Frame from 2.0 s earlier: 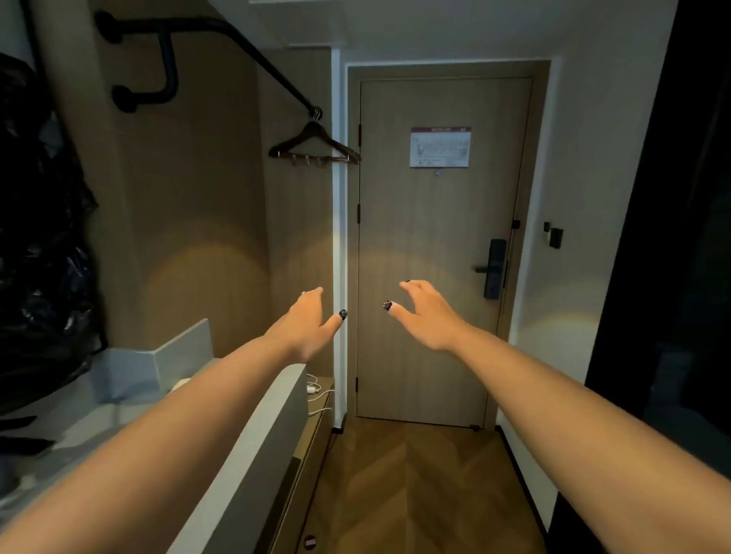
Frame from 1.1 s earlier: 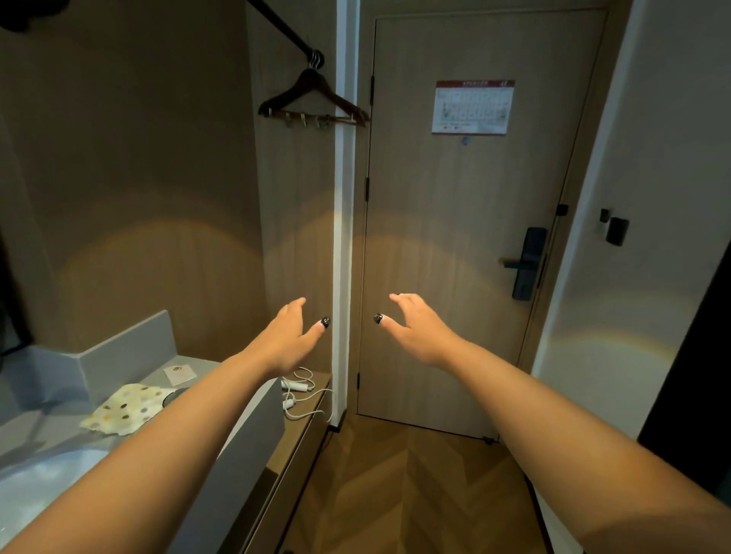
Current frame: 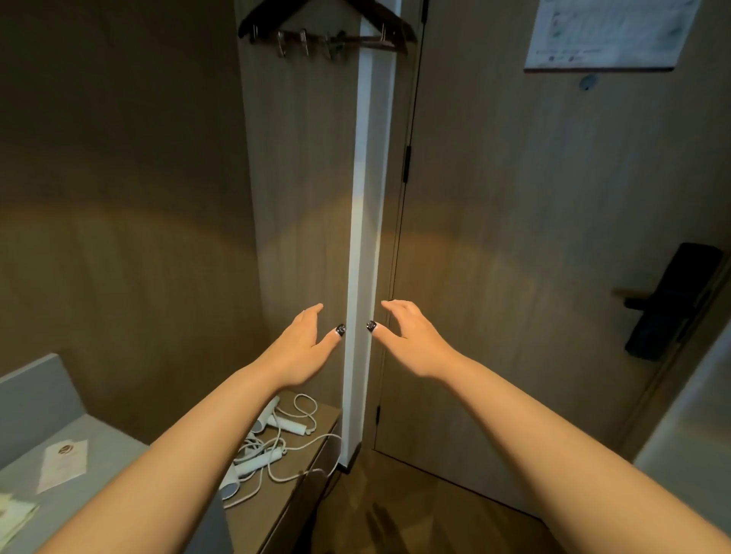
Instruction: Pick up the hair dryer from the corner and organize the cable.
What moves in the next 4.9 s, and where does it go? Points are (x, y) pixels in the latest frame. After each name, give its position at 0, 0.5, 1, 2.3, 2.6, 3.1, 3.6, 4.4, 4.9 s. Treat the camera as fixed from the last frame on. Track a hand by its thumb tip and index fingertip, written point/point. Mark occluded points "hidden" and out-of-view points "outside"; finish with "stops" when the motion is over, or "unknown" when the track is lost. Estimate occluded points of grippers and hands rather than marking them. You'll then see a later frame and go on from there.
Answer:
white hair dryer with wide flat nozzle: (274, 419) (274, 419) (274, 419) (274, 419) (269, 412) (272, 422) (254, 397) (241, 323) (232, 273)
left hand: (342, 328)/(322, 300) (326, 329)/(305, 315) (290, 321)/(278, 316) (263, 395)/(253, 395) (268, 408)/(250, 405) (274, 412)/(255, 416) (259, 386)/(238, 390) (247, 317)/(225, 330) (259, 285)/(236, 258)
right hand: (372, 322)/(383, 297) (355, 319)/(358, 306) (327, 316)/(330, 314) (288, 376)/(286, 376) (285, 391)/(284, 388) (297, 400)/(296, 399) (282, 386)/(283, 381) (286, 313)/(277, 308) (277, 257)/(268, 255)

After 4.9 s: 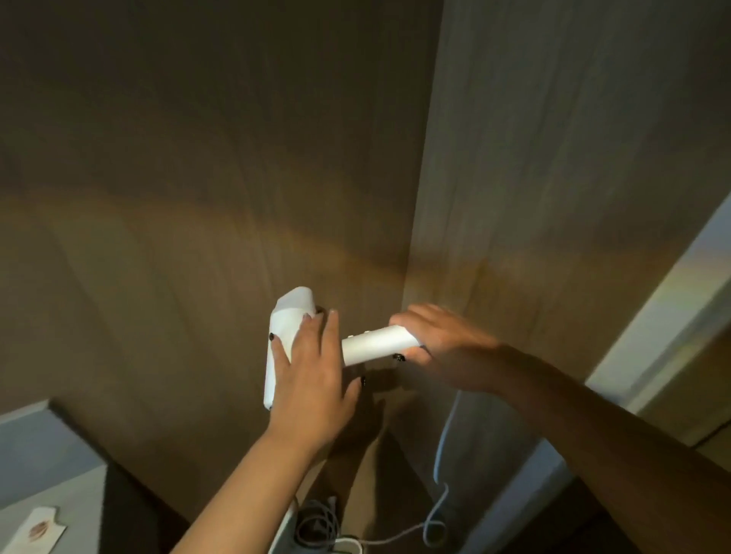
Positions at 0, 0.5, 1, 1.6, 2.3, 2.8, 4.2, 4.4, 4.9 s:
white hair dryer with wide flat nozzle: (313, 345) (298, 410) (278, 445) (292, 433) (254, 483) (193, 448) (261, 429) (282, 449) (299, 459)
left hand: (355, 381)/(330, 315) (334, 391)/(312, 380) (247, 384)/(279, 375) (280, 377)/(296, 361) (216, 467)/(250, 430) (168, 408)/(218, 397) (266, 365)/(253, 352) (319, 413)/(291, 370) (326, 417)/(314, 388)
right hand: (402, 346)/(391, 327) (400, 337)/(352, 289) (392, 395)/(374, 409) (404, 401)/(387, 385) (349, 425)/(351, 379) (336, 451)/(327, 455) (446, 406)/(457, 453) (400, 364)/(439, 410) (295, 329)/(321, 396)

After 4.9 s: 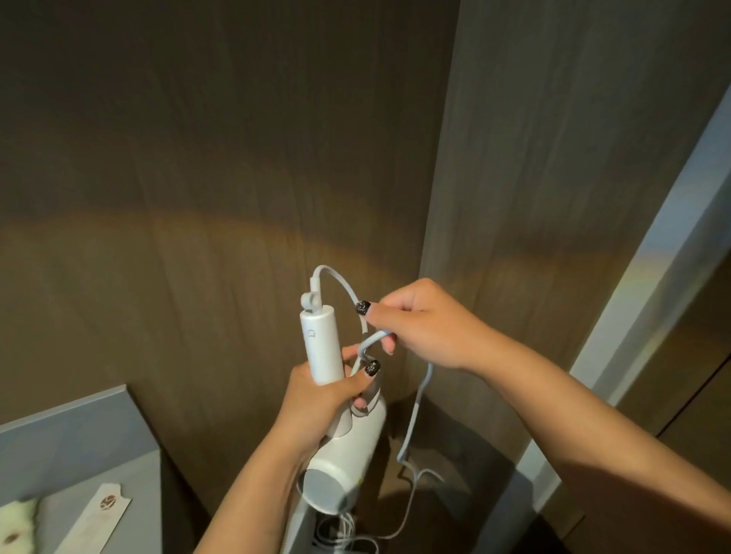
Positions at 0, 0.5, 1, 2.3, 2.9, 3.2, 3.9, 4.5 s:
white hair dryer with wide flat nozzle: (340, 432) (360, 426) (353, 417) (362, 370) (332, 432) (352, 448) (383, 464) (440, 485)
left hand: (377, 377)/(363, 359) (375, 367)/(369, 372) (371, 350)/(362, 335) (346, 302)/(337, 314) (366, 359)/(339, 360) (385, 399)/(366, 372) (426, 386)/(411, 380) (486, 409)/(470, 396)
right hand: (364, 303)/(383, 349) (400, 292)/(396, 321) (447, 319)/(438, 334) (427, 409)/(411, 436) (424, 328)/(430, 302) (371, 299)/(370, 259) (358, 298)/(352, 282) (410, 280)/(401, 287)

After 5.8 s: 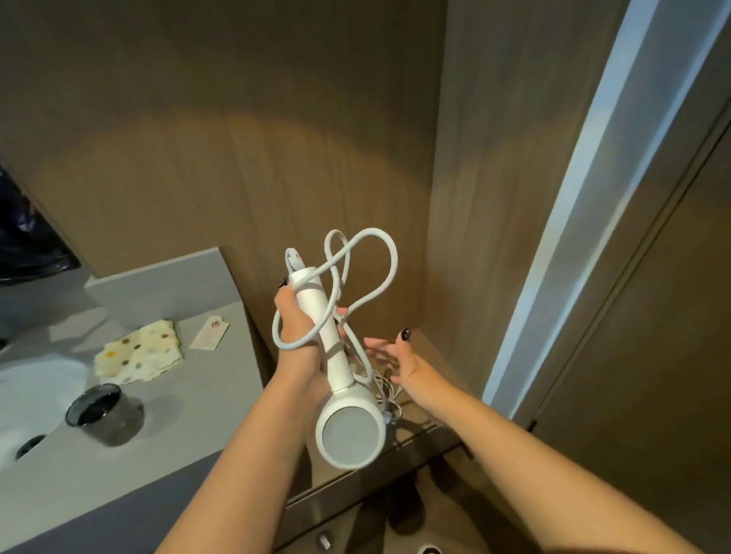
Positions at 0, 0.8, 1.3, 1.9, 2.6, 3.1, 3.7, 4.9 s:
right hand: (396, 328)/(363, 342) (357, 473)/(350, 420) (392, 459)/(405, 474) (255, 523)/(261, 523) outside outside outside outside

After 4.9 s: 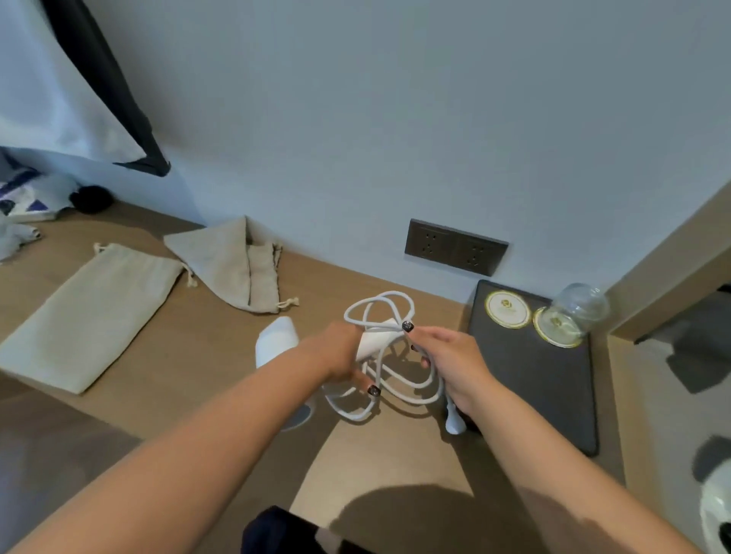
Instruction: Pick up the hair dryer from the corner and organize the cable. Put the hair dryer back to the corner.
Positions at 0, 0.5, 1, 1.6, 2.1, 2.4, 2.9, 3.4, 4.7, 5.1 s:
white hair dryer with wide flat nozzle: (295, 363) (312, 296) (326, 294) (321, 293) (319, 297) (319, 297) hidden hidden hidden hidden
left hand: (372, 388)/(356, 350) (365, 338)/(366, 307) (369, 335)/(373, 309) (370, 332)/(373, 302) (449, 349)/(467, 307) outside/(667, 530) unknown
right hand: (407, 328)/(404, 331) (403, 307)/(402, 307) (410, 314)/(411, 321) (415, 321)/(418, 329) (475, 378)/(496, 367) outside unknown

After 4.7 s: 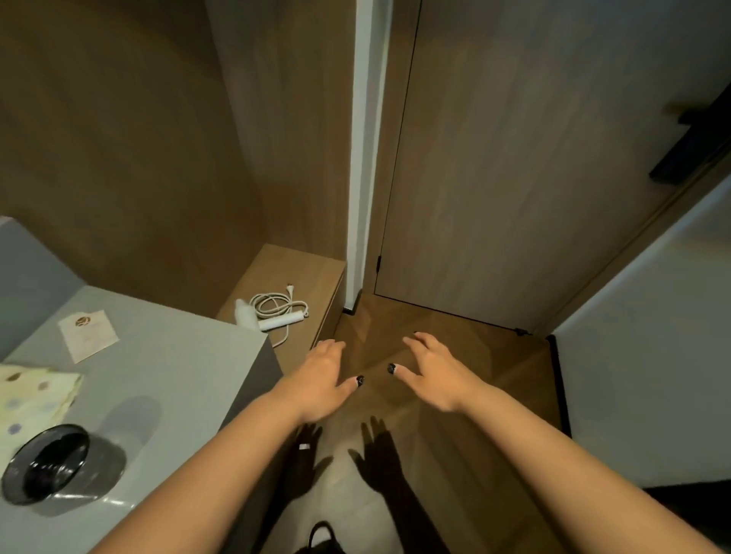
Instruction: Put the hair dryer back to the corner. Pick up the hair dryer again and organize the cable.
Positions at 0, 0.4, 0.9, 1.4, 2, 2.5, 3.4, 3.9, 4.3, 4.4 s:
white hair dryer with tapered nozzle: (255, 321) (255, 321) (255, 321) (255, 321) (255, 321) (254, 314) (250, 187) (211, 129) (221, 109) (235, 99)
left hand: (360, 376)/(345, 335) (325, 294)/(311, 273) (282, 263)/(260, 261) (282, 280)/(260, 276) (289, 337)/(278, 322) (275, 299)/(264, 299) (251, 155)/(248, 151) (215, 70)/(204, 79) (184, 10)/(180, 34) (198, 3)/(196, 26)
right hand: (390, 363)/(404, 331) (352, 287)/(363, 268) (322, 252)/(323, 241) (304, 243)/(302, 239) (303, 288)/(302, 287) (301, 276)/(300, 275) (245, 164)/(231, 142) (252, 130)/(246, 138) (279, 101)/(283, 124) (288, 97)/(286, 110)

